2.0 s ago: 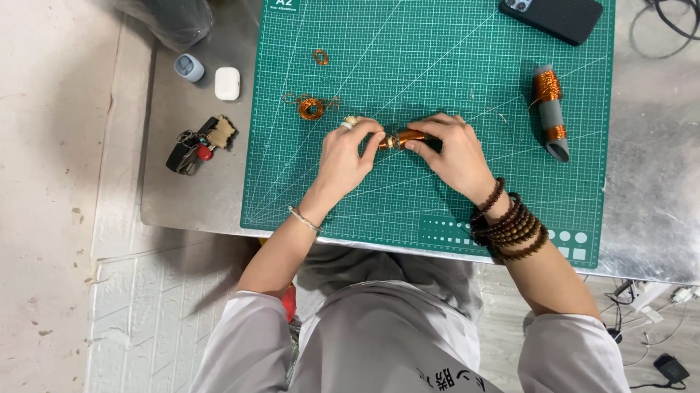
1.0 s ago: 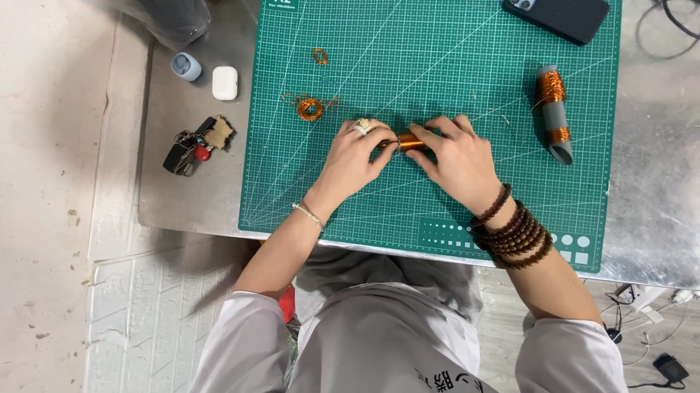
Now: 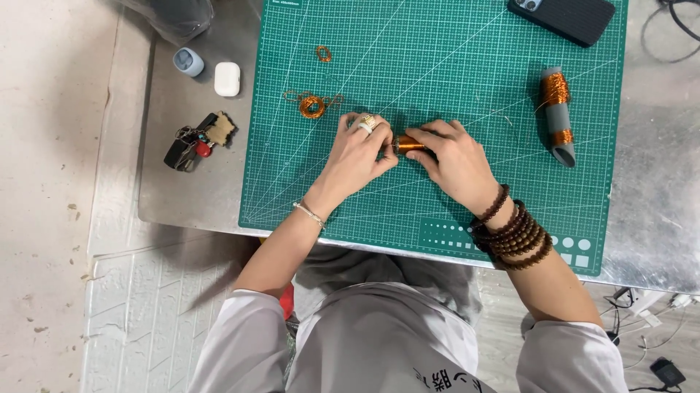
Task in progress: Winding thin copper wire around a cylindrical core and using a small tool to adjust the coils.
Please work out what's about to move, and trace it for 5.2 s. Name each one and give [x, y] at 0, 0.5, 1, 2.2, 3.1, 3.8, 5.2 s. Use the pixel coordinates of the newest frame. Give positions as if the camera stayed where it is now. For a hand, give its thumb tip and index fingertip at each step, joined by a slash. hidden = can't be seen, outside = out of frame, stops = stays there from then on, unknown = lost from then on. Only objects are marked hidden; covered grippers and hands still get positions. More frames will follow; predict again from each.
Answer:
copper-wound cylindrical core with cream band: [407, 143] [407, 143] [412, 143] [408, 121] [421, 112] [429, 118] [417, 112]
left hand: [388, 147]/[385, 148] [368, 135]/[367, 138] [376, 122]/[370, 135] [411, 133]/[406, 115] [418, 114]/[423, 100] [421, 117]/[433, 108] [413, 115]/[428, 106]
right hand: [409, 152]/[407, 134] [412, 149]/[410, 133] [419, 160]/[424, 138] [409, 148]/[409, 124] [425, 135]/[426, 112] [447, 111]/[445, 106] [464, 119]/[462, 121]

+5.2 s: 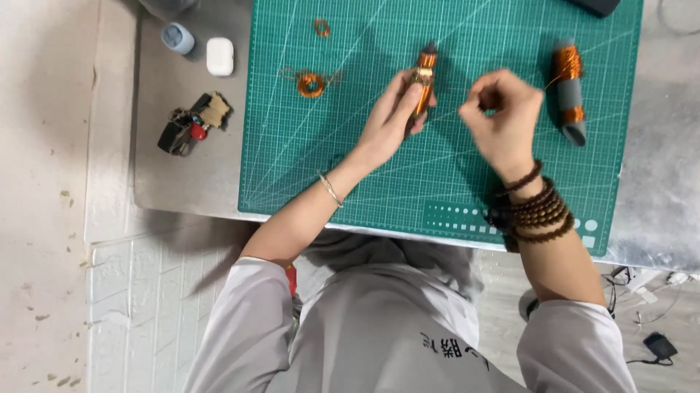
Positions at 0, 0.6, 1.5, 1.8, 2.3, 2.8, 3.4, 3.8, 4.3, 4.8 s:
copper-wound cylindrical core with cream band: [421, 88] [425, 93] [427, 93] [430, 97] [428, 101] [429, 102] [432, 98] [427, 98] [426, 94] [421, 89]
left hand: [417, 91]/[432, 81] [420, 93]/[435, 82] [430, 101]/[437, 88] [436, 104]/[443, 93] [437, 107]/[441, 98] [434, 108]/[440, 99] [435, 102]/[442, 102] [433, 103]/[436, 104] [426, 97]/[436, 98] [420, 92]/[429, 83]
right hand: [470, 95]/[468, 97] [453, 93]/[439, 113] [439, 111]/[437, 110] [444, 112]/[441, 108] [444, 110]/[444, 112] [448, 114]/[448, 116] [446, 107]/[448, 110] [447, 114]/[445, 116] [448, 114]/[444, 120] [450, 100]/[445, 98]

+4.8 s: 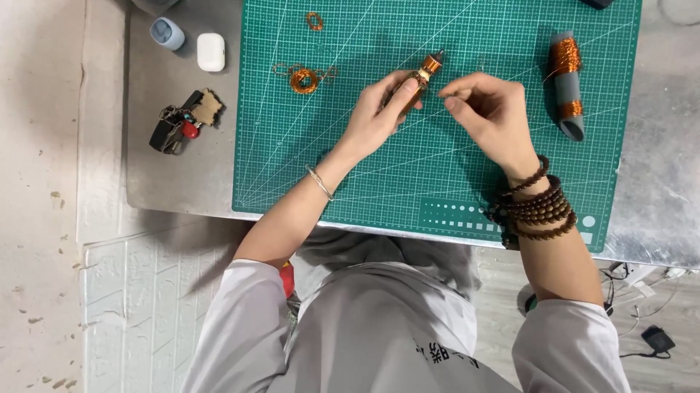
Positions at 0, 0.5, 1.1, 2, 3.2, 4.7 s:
left hand: [415, 88]/[425, 79] [418, 90]/[430, 85] [422, 95]/[434, 96] [424, 95]/[435, 100] [420, 92]/[432, 93] [417, 91]/[429, 89]
right hand: [446, 96]/[441, 94] [440, 98]/[438, 97] [437, 103]/[434, 106] [438, 94]/[436, 93] [433, 95]/[427, 97] [430, 97]/[430, 97]

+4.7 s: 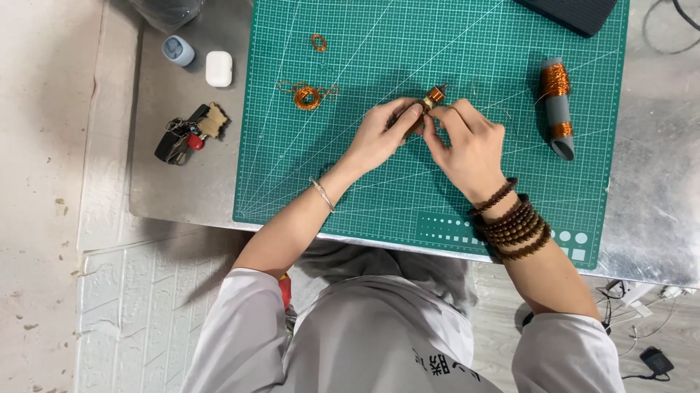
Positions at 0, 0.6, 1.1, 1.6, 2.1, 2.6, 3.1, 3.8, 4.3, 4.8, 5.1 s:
left hand: [417, 109]/[428, 107] [417, 110]/[429, 108] [416, 107]/[427, 106] [413, 106]/[426, 104] [412, 105]/[424, 102] [416, 105]/[425, 100] [417, 106]/[426, 100] [411, 105]/[424, 103] [409, 101]/[426, 113] [408, 100]/[421, 119] [408, 101]/[420, 119]
right hand: [429, 115]/[429, 115] [426, 110]/[424, 115] [428, 108]/[429, 108] [424, 106]/[421, 110] [423, 108]/[425, 108] [429, 107]/[429, 109] [429, 108]/[428, 111] [428, 108]/[422, 106] [429, 110]/[419, 107] [423, 116]/[416, 105] [422, 116]/[413, 105]

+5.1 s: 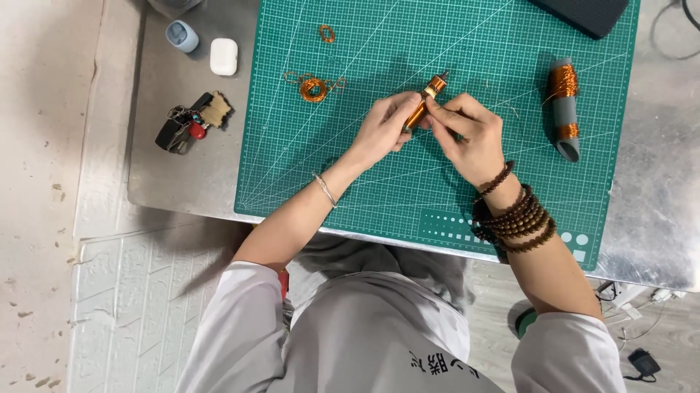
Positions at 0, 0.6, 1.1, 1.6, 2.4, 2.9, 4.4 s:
copper-wound cylindrical core with cream band: [423, 105] [422, 104] [425, 105] [426, 104] [427, 105] [430, 92] [440, 106]
left hand: [418, 95]/[429, 114] [416, 97]/[432, 100] [424, 103]/[436, 97] [425, 106]/[436, 97] [424, 102]/[434, 98] [419, 99]/[428, 72] [426, 111]/[434, 104]
right hand: [432, 111]/[423, 99] [430, 115]/[424, 107] [434, 108]/[438, 108] [439, 109]/[441, 109] [437, 103]/[442, 102] [426, 109]/[420, 89] [442, 111]/[435, 103]

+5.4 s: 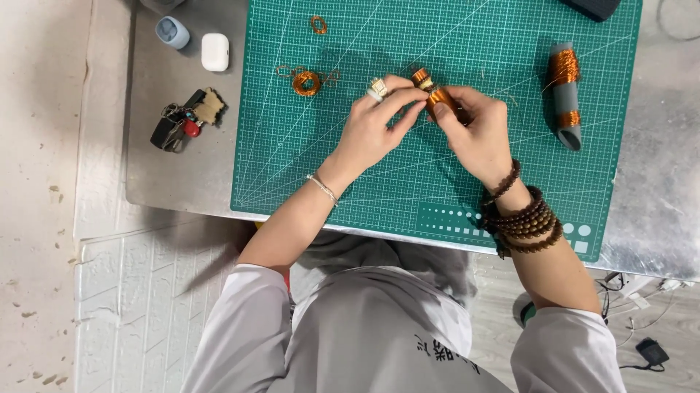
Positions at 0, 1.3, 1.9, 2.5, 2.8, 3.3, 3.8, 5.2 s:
left hand: [422, 104]/[425, 96] [422, 112]/[436, 104] [425, 111]/[426, 102] [429, 113]/[431, 107] [427, 113]/[430, 105] [427, 115]/[429, 107] [431, 116]/[431, 105] [433, 113]/[438, 97]
right hand: [436, 102]/[430, 96] [441, 109]/[432, 100] [436, 106]/[437, 92] [457, 95]/[447, 88] [456, 97]/[452, 88] [456, 102]/[452, 87] [452, 99]/[446, 91] [456, 95]/[448, 84]

